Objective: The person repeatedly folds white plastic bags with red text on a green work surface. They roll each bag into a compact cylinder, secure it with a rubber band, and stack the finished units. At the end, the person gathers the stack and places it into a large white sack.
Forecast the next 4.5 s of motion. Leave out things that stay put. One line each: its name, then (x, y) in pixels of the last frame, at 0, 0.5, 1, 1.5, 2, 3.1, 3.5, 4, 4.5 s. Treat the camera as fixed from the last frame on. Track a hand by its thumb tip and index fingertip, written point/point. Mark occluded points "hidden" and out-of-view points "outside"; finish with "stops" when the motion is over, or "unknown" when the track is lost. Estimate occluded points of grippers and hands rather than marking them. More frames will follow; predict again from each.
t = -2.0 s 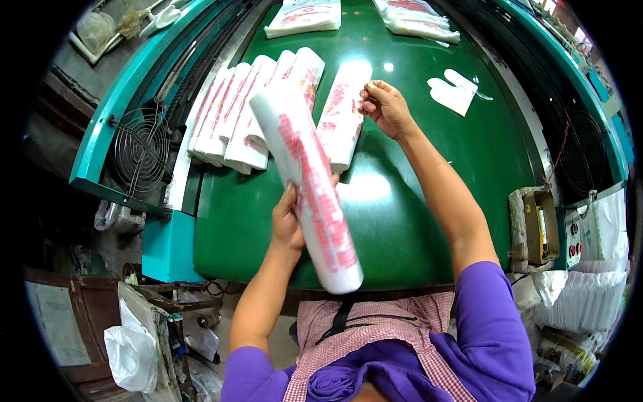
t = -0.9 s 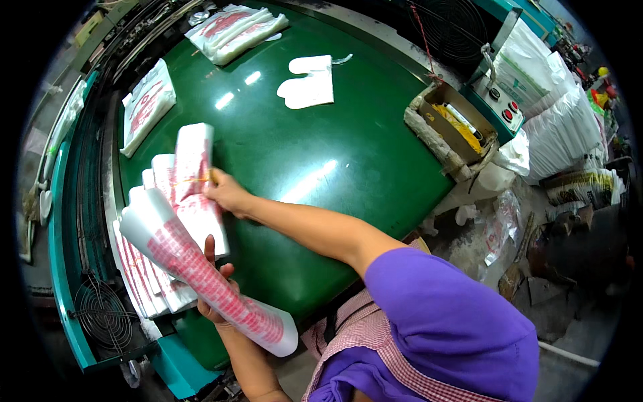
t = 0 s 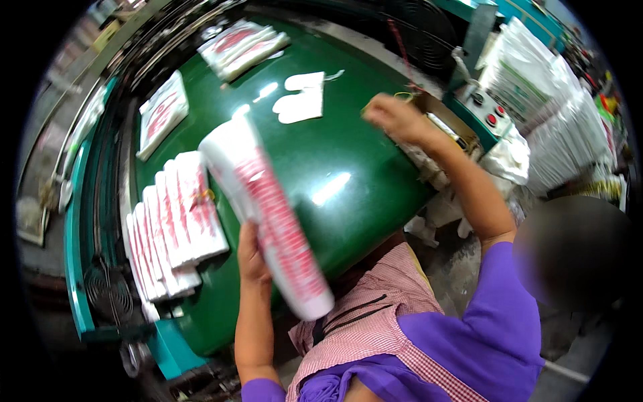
rolled white bag bundle with red print: (266, 216) (281, 230) (231, 189) (196, 180) (199, 175) stops
stack of white bags with red print: (253, 55) (253, 55) (253, 55) (253, 55) (254, 58) (219, 164) (275, 215) stops
yellow rubber band: (387, 100) (290, 136) (220, 160) (184, 176) (191, 163) stops
left hand: (252, 223)/(263, 206) (270, 241)/(267, 213) (219, 206)/(211, 192) (219, 214)/(213, 204) (222, 212)/(214, 205) (251, 218)/(228, 199) (269, 312)/(254, 289) (279, 266)/(279, 260) (308, 268)/(312, 249)
right hand: (369, 119)/(371, 119) (316, 131)/(312, 148) (224, 196)/(224, 172) (277, 112)/(271, 105) (249, 81)/(255, 77) (138, 44)/(124, 38) (372, 246)/(349, 222) (373, 240)/(356, 238) (323, 225)/(312, 209)

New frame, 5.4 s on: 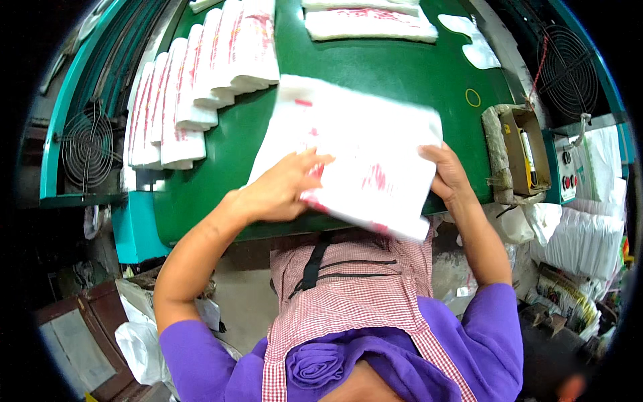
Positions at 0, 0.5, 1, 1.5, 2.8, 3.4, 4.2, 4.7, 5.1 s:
stack of white bags with red print: (357, 156) (348, 157) (356, 173) (351, 190) (266, 24) (282, 30) stops
stack of white bags with red print: (362, 4) (362, 4) (362, 4) (362, 4) (362, 4) outside outside (361, 20) (402, 7)
yellow rubber band: (472, 96) (472, 96) (472, 96) hidden hidden (284, 31) hidden hidden (280, 23)
white plastic handle offcuts: hidden hidden hidden hidden hidden hidden (368, 177) (368, 177) (341, 221)
left hand: (305, 198)/(324, 185) (316, 157)/(327, 148) (304, 166)/(301, 149) (339, 204)/(335, 181) (294, 75)/(294, 49) (288, 67)/(290, 51) (365, 66)/(365, 55) (379, 59)/(376, 52) (395, 63)/(394, 51)
right hand: (424, 142)/(406, 128) (417, 177)/(393, 169) (397, 163)/(406, 154) (456, 88)/(455, 88) (294, 69)/(284, 31) (372, 0)/outside unknown

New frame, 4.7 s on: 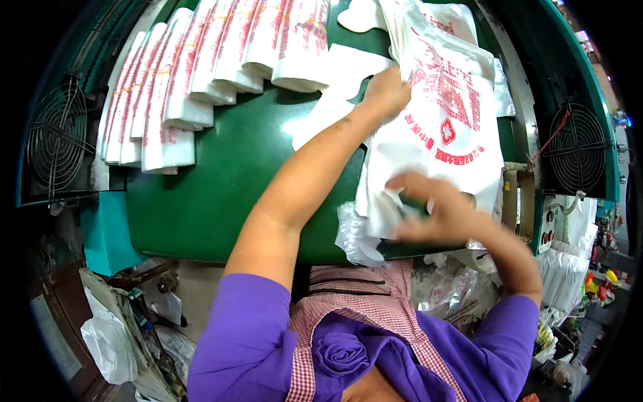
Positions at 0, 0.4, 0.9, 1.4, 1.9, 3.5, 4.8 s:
stack of white bags with red print: (412, 45) (461, 50) (448, 54) (443, 60) (419, 105) (384, 58) (391, 142)
white plastic handle offcuts: (357, 233) (361, 275) (338, 136) (373, 9) outside hidden hidden
white plastic handle offcuts: (337, 95) (337, 95) (394, 101) (387, 42) hidden hidden hidden
left hand: (412, 90)/(409, 79) (430, 102)/(432, 88) (443, 141)/(440, 119) (427, 137)/(430, 105) (374, 97)/(368, 85) (294, 100)/(295, 70) (273, 211)/(305, 192)
right hand: (402, 216)/(393, 170) (367, 260)/(367, 247) (366, 136)/(346, 96) (387, 26)/outside outside (477, 251)/(481, 249) (429, 252)/(426, 237)

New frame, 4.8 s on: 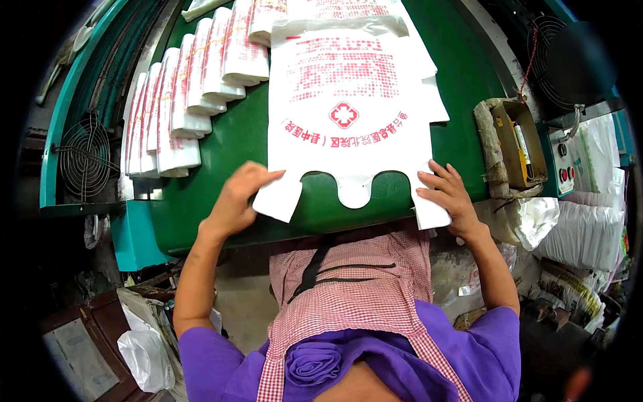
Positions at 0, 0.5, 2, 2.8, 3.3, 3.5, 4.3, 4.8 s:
stack of white bags with red print: (347, 106) (349, 97) (348, 104) (343, 177) (369, 179) (363, 189) (349, 181) (331, 135)
left hand: (261, 194)/(282, 170) (317, 163)/(337, 129) (340, 164)/(344, 136) (306, 201)/(320, 189) (333, 212)/(350, 188) (332, 229)/(345, 208) (351, 191)/(344, 149) (316, 147)/(320, 121)
right hand: (430, 207)/(419, 191) (349, 149)/(357, 131) (369, 171)/(369, 131) (416, 202)/(392, 191) (438, 175)/(418, 160) (416, 212)/(406, 192) (513, 121)/(513, 117) (455, 96)/(457, 96)

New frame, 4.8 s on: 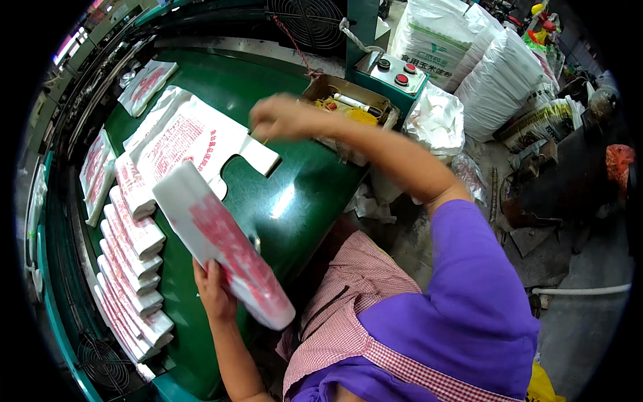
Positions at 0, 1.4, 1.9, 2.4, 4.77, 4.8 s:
stack of white bags with red print: (223, 244) (135, 282) stops
stack of white bags with red print: (186, 143) (233, 215) (241, 213) (235, 216) (280, 267) (280, 269)
left hand: (209, 265)/(202, 245) (274, 337)/(265, 305) (242, 260)/(238, 255) (268, 281)/(270, 258) (277, 276)/(261, 258) (278, 278)/(261, 262)
right hand: (256, 141)/(261, 138) (306, 249)/(274, 237) (338, 224)/(319, 223) (271, 233)/(259, 223) (310, 107)/(311, 103) (307, 105)/(307, 101)

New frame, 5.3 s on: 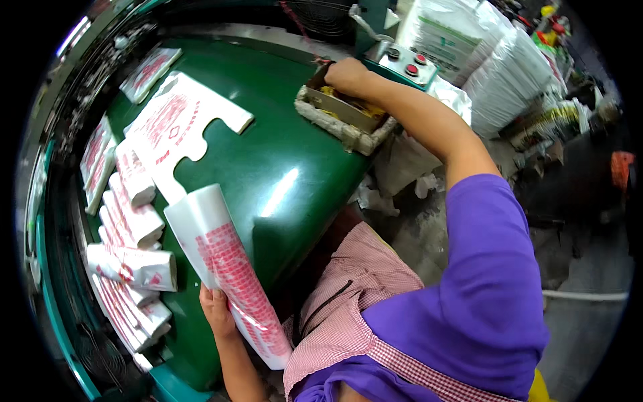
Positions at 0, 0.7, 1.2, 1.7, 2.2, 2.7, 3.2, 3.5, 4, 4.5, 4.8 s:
stack of white bags with red print: (229, 273) (228, 212) (187, 200) (209, 247) (148, 173) stops
stack of white bags with red print: (181, 126) (181, 126) (181, 126) (181, 126) (181, 126) (206, 133) (242, 172) (241, 174) (238, 186) (232, 177) (231, 182)
yellow rubber band: hidden hidden hidden (202, 234) (165, 193) (145, 167) stops
left hand: (214, 288)/(217, 266) (222, 224)/(220, 199) (187, 224)/(182, 198) (193, 227)/(186, 226) (198, 218)/(183, 204) (218, 231)/(196, 211) (267, 296)/(257, 267) (242, 257)/(237, 246) (277, 259)/(277, 229) (240, 198)/(233, 187) (252, 220)/(248, 206)
right hand: (336, 81)/(333, 79) (329, 55)/(340, 51) (210, 174)/(207, 180) (234, 243)/(226, 241) (143, 174)/(145, 160) (230, 154)/(234, 149) (358, 197)/(320, 175) (357, 189)/(334, 185) (278, 221)/(272, 210) (277, 212)/(252, 182) (291, 225)/(268, 206)

